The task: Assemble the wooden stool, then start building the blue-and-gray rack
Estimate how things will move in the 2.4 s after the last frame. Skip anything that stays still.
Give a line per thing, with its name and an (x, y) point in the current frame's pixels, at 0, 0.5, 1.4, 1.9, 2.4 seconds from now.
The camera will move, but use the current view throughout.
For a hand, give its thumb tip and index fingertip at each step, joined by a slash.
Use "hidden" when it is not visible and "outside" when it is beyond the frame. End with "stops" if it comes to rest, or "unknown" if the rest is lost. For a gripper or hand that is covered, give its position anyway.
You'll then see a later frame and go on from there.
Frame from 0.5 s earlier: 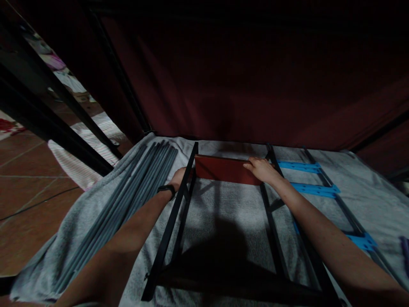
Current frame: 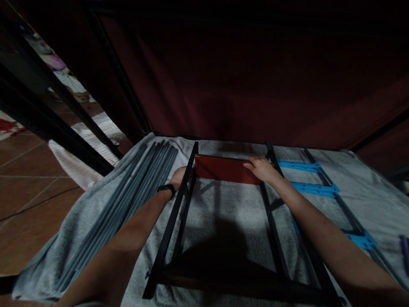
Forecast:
left hand: (191, 175)/(192, 177) (190, 181)/(190, 180) (168, 248)/(174, 238) (157, 242)/(169, 233) (159, 220)/(165, 218)
right hand: (245, 164)/(248, 166) (246, 165)/(244, 159) (264, 179)/(262, 167) stops

